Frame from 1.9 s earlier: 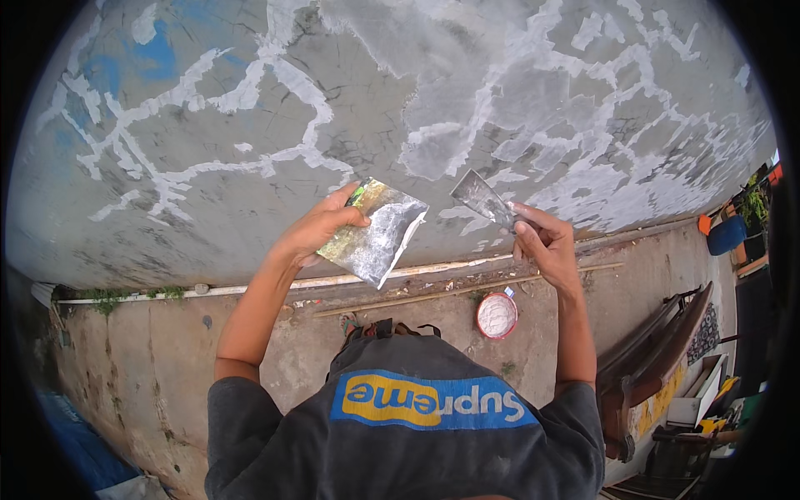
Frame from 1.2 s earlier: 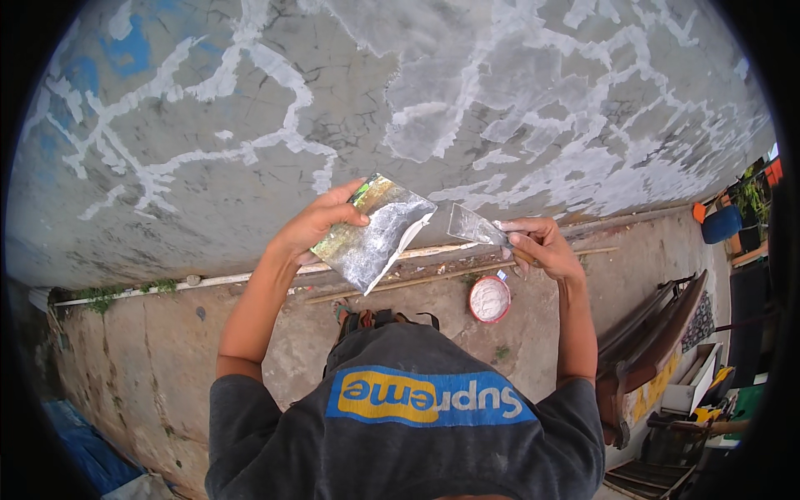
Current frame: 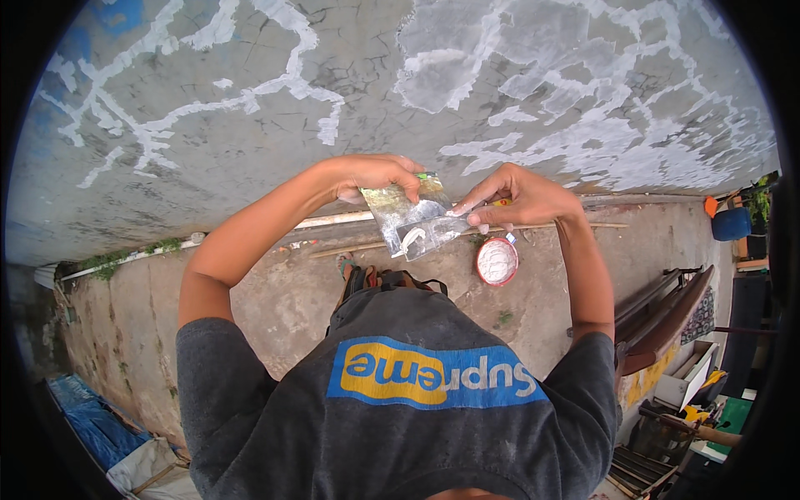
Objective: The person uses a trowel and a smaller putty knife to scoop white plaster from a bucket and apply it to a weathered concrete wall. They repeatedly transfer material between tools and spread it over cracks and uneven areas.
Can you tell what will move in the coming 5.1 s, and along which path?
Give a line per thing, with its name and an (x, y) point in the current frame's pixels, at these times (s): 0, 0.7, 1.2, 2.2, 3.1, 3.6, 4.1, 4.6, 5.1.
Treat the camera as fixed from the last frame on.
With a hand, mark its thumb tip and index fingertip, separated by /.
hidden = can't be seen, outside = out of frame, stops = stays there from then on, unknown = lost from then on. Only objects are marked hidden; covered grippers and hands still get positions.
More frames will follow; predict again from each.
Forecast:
flat rectangular scraper plate: (405, 210) (359, 193) (321, 146) (262, 136) (276, 208) (282, 217) (274, 216) (275, 215) (283, 210)
putty knife with yellow handle: (455, 225) (481, 160) (435, 137) (333, 115) (413, 58) outside outside outside outside
left hand: (417, 199)/(428, 185) (351, 188)/(356, 169) (323, 149)/(352, 145) (259, 142)/(279, 142) (269, 201)/(269, 201) (277, 213)/(280, 210) (267, 214)/(272, 210) (267, 213)/(271, 209) (275, 209)/(280, 207)
right hand: (469, 223)/(453, 212) (499, 171)/(485, 158) (455, 141)/(443, 146) (343, 121)/(343, 122) (423, 74)/(417, 58) (386, 2)/outside outside outside outside

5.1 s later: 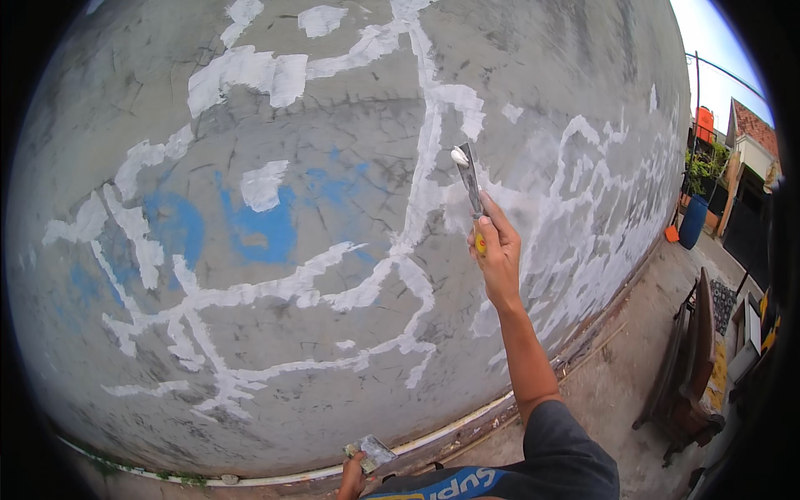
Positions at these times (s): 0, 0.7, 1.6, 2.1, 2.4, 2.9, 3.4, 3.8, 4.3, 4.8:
flat rectangular scraper plate: (370, 452) (379, 449) (379, 445) (366, 443) (315, 396) (322, 358) (314, 366) (352, 412) (361, 418) (376, 424)
putty knife with yellow handle: (474, 196) (420, 338) (318, 179) (366, 195) (312, 176) (342, 299) (382, 358) (418, 376) (430, 379) (413, 415)
left hand: (363, 453)/(364, 451) (371, 449)/(373, 448) (370, 447)/(370, 441) (361, 446)/(357, 436) (311, 405)/(304, 389) (302, 364)/(310, 358) (296, 370)/(305, 361) (346, 401)/(352, 389) (355, 409)/(359, 394) (370, 414)/(374, 415)
right hand: (482, 216)/(477, 192) (443, 346)/(418, 333) (362, 199)/(321, 184) (413, 226)/(368, 207) (361, 209)/(314, 189) (377, 310)/(345, 294) (419, 355)/(385, 359) (424, 367)/(428, 371) (433, 368)/(439, 371) (415, 405)/(419, 411)

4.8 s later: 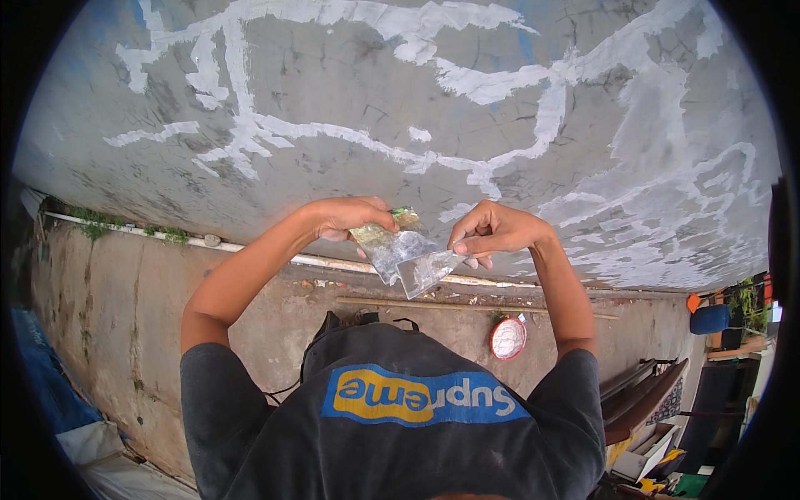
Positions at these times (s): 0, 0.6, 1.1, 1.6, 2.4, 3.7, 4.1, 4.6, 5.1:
flat rectangular scraper plate: (392, 245) (384, 215) (386, 234) (373, 242) (368, 267) outside outside (582, 20) outside
putty knife with yellow handle: (446, 261) (474, 207) (427, 221) (433, 230) outside (605, 236) (595, 228) (586, 226) (562, 246)
left hand: (394, 231)/(395, 232) (383, 200)/(389, 177) (386, 203)/(390, 207) (365, 195)/(373, 212) (359, 237)/(367, 245) outside outside (545, 33)/(628, 18) outside
right hand: (457, 251)/(453, 259) (489, 211)/(473, 195) (441, 229)/(435, 223) (448, 233)/(432, 226) (573, 59)/(579, 5) (598, 268)/(606, 242) (591, 254)/(598, 231) (583, 249)/(588, 229) (559, 267)/(565, 248)

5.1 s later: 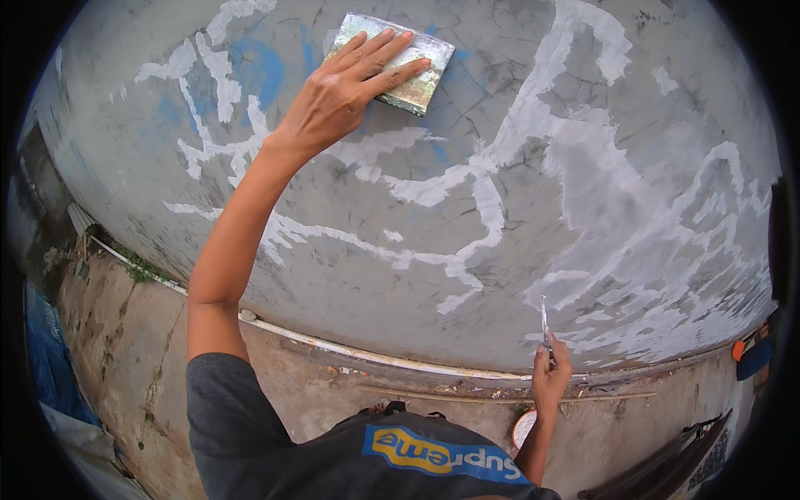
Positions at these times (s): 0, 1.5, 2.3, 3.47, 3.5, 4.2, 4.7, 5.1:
flat rectangular scraper plate: (389, 64) (406, 169) (412, 118) (392, 24) (396, 31) (445, 73) (422, 136) (439, 65)
putty knife with yellow handle: (545, 330) (531, 339) (544, 366) (519, 362) (522, 362) (527, 374) stops
left hand: (364, 71)/(429, 64) (382, 171)/(444, 158) (388, 116)/(454, 98) (377, 39)/(430, 12) (376, 43)/(431, 16) (425, 88)/(499, 57) (401, 150)/(457, 133) (418, 78)/(479, 56)
right hand: (542, 351)/(548, 332) (526, 363)/(533, 346) (537, 386)/(546, 369) (516, 381)/(524, 366) (516, 380)/(524, 365) (522, 389)/(530, 374) stops

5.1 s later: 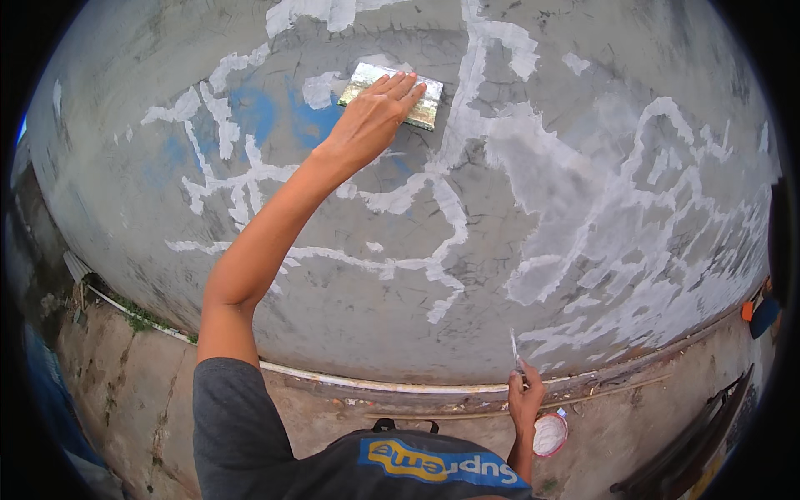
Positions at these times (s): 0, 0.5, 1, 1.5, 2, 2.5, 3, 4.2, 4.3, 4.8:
flat rectangular scraper plate: (391, 95) (383, 171) (408, 89) (401, 102) (397, 96) (429, 69) (428, 172) (383, 268) (383, 289) (380, 326)
putty knife with yellow handle: (516, 359) (514, 353) (516, 365) (522, 352) (512, 363) (525, 370) (515, 359) (518, 335) (500, 326) (452, 309)
left hand: (377, 107)/(421, 83) (371, 183)/(412, 158) (395, 102)/(444, 69) (384, 118)/(433, 82) (384, 113)/(427, 79) (413, 85)/(461, 53) (413, 180)/(457, 151) (374, 281)/(378, 256) (371, 294)/(373, 274) (372, 316)/(383, 295)
right hand: (516, 375)/(520, 360) (511, 372)/(516, 357) (513, 381)/(518, 367) (520, 368)/(525, 354) (512, 378)/(517, 362) (522, 384)/(527, 371) (515, 375)/(520, 360) (520, 351)/(520, 333) (506, 340)/(504, 322) (463, 312)/(460, 314)

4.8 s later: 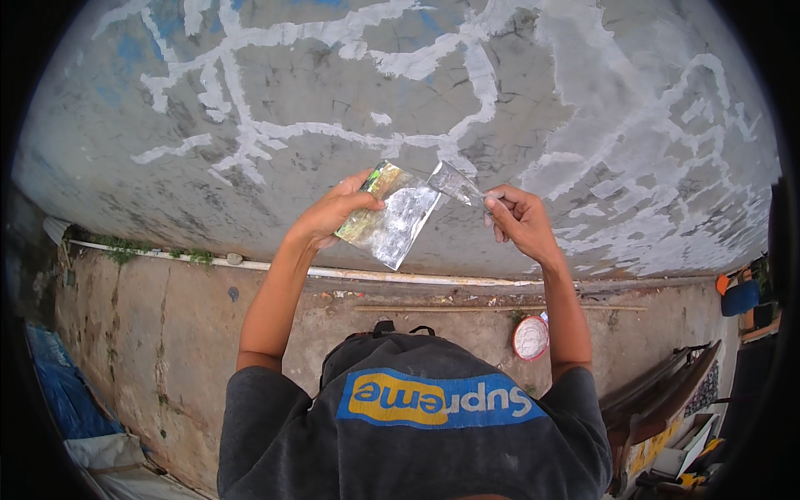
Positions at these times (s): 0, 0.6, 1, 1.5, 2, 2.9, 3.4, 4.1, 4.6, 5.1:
flat rectangular scraper plate: (389, 214) (383, 207) (380, 207) (378, 208) (380, 222) (382, 215) (375, 201) (387, 207) (383, 220) (384, 231)
putty knife with yellow handle: (474, 196) (463, 190) (461, 191) (457, 197) (429, 243) (429, 219) (406, 261) (426, 196) (407, 207) (404, 216)
left hand: (381, 203)/(389, 176) (374, 196)/(382, 175) (372, 196)/(377, 174) (370, 197)/(377, 176) (374, 209)/(380, 193) (375, 204)/(372, 181) (367, 191)/(370, 179) (401, 228)/(385, 234) (400, 232)/(391, 240) (393, 243)/(390, 248)
right hand: (488, 201)/(481, 203) (475, 195)/(469, 198) (471, 196)/(467, 197) (467, 202)/(465, 202) (438, 248)/(436, 250) (437, 227)/(437, 226) (426, 253)/(424, 258) (431, 209)/(433, 195) (416, 223)/(418, 203) (411, 235)/(406, 210)

